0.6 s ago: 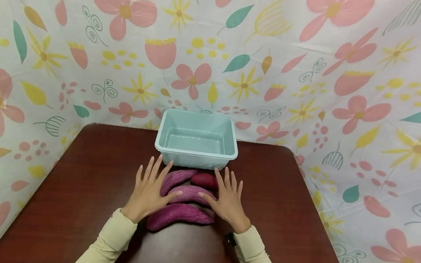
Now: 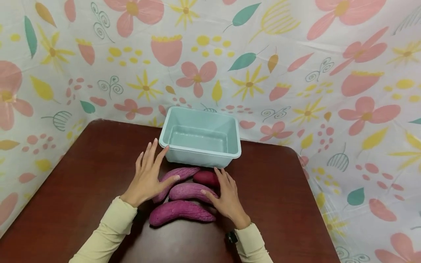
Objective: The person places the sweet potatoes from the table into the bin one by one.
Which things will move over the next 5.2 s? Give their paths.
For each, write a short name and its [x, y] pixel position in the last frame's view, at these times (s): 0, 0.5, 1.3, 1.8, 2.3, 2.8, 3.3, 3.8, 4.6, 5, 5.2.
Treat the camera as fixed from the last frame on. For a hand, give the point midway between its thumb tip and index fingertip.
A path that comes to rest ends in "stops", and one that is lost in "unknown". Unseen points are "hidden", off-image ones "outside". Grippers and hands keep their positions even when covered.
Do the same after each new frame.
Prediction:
small dark red sweet potato: [206, 178] [206, 178] [207, 179] [207, 178] [208, 178] [210, 177] [209, 175] [211, 170] [214, 158] [215, 152] [214, 150]
right hand: [216, 180] [215, 177] [216, 178] [213, 177] [215, 176] [215, 176] [215, 173] [217, 168] [220, 157] [221, 151] [220, 149]

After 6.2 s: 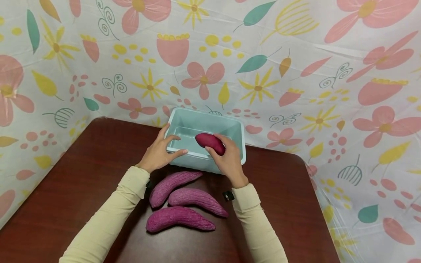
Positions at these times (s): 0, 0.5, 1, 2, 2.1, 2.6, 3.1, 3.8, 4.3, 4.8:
small dark red sweet potato: [210, 142] [222, 152] stops
right hand: [217, 141] [216, 141] [214, 147] [214, 169] [214, 171] [212, 181] [205, 190] [203, 196] stops

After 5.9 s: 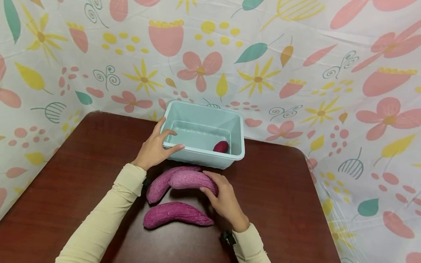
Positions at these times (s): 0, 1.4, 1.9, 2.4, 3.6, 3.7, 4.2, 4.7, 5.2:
pale purple long sweet potato: [198, 180] [200, 158] [202, 148] [202, 138] [198, 138] [197, 145] stops
right hand: [209, 180] [213, 159] [215, 149] [215, 139] [211, 133] [211, 133] [214, 144] [211, 161] [202, 179]

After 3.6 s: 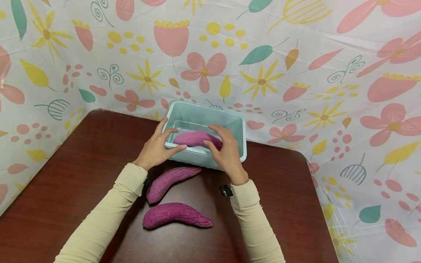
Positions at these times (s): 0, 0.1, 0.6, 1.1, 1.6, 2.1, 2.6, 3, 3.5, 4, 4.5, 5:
right hand: [214, 134] [213, 135] [216, 145] [213, 162] [203, 180] [193, 196] [186, 208] stops

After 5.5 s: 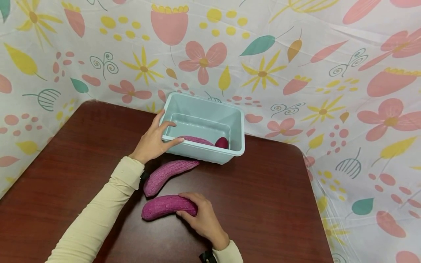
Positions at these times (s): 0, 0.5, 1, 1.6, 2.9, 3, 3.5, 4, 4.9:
magenta long sweet potato: [176, 205] [179, 198] [182, 192] [187, 180] [197, 135] [197, 131] [199, 121] [204, 132] [204, 132]
right hand: [184, 204] [188, 198] [193, 191] [198, 179] [210, 137] [210, 132] [211, 122] [212, 121] [206, 139]

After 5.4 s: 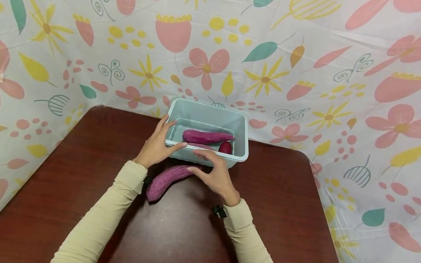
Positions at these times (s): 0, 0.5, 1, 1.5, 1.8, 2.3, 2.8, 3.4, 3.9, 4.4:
curved mauve long sweet potato: [168, 177] [168, 177] [167, 177] [167, 178] [167, 178] [171, 176] [175, 176] [178, 177] [182, 166] [197, 142]
right hand: [197, 161] [183, 172] [181, 171] [181, 173] [182, 173] [186, 173] [190, 173] [194, 176] [198, 165] [211, 142]

